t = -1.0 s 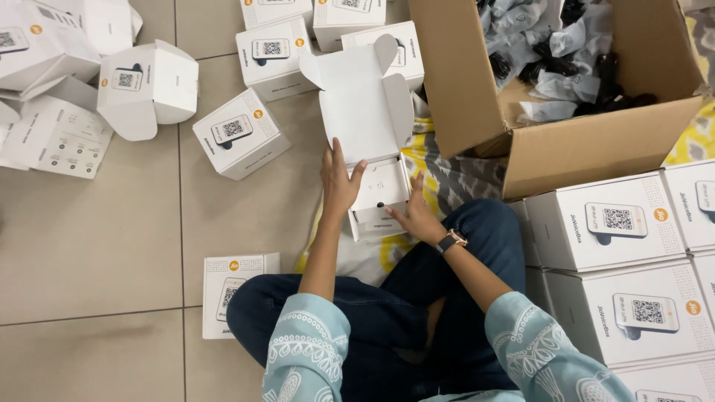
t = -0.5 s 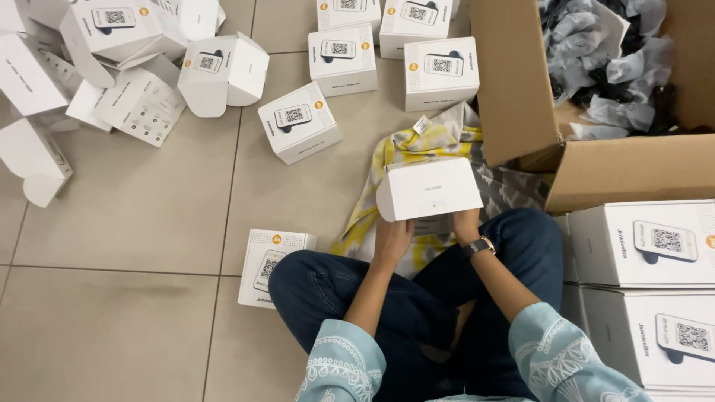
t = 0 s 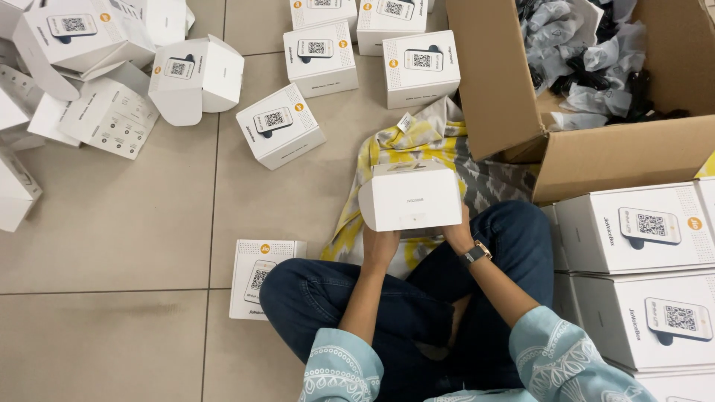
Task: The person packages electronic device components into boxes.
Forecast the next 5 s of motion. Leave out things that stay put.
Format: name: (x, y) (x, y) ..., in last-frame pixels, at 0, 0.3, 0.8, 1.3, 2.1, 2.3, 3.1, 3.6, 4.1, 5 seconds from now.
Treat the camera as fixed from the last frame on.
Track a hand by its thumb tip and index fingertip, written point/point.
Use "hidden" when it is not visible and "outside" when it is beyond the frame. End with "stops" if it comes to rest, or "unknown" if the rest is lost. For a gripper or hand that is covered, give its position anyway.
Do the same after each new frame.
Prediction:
white JioVoiceBox carton: (411, 201) (409, 191) (409, 186) (401, 196) (408, 190) (404, 185) (506, 183) outside outside hidden
left hand: (395, 217)/(394, 204) (403, 203)/(388, 178) (428, 250)/(424, 240) (394, 214)/(388, 219) (405, 227)/(372, 203) (402, 226)/(376, 206) (467, 224)/(449, 193) outside outside (468, 260)/(472, 242)
right hand: (439, 207)/(439, 204) (431, 203)/(433, 196) (450, 245)/(434, 238) (416, 214)/(433, 207) (416, 220)/(428, 212) (417, 228)/(436, 211) (518, 266)/(567, 223) outside outside (626, 323)/(635, 292)

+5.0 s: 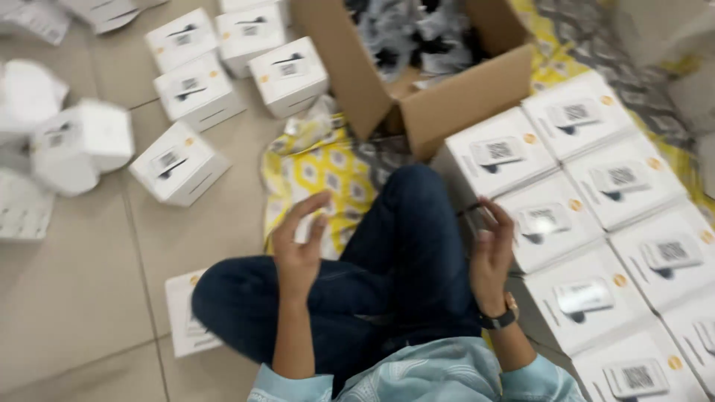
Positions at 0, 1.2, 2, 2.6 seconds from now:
white JioVoiceBox carton: (197, 313) (172, 187) (295, 189) (297, 199)
left hand: (336, 218)/(337, 202) (195, 216)/(145, 215) (287, 213)/(298, 218) (290, 237)/(300, 239)
right hand: (486, 230)/(490, 203) (260, 163)/(256, 151) (321, 185)/(326, 188) (323, 183)/(327, 173)

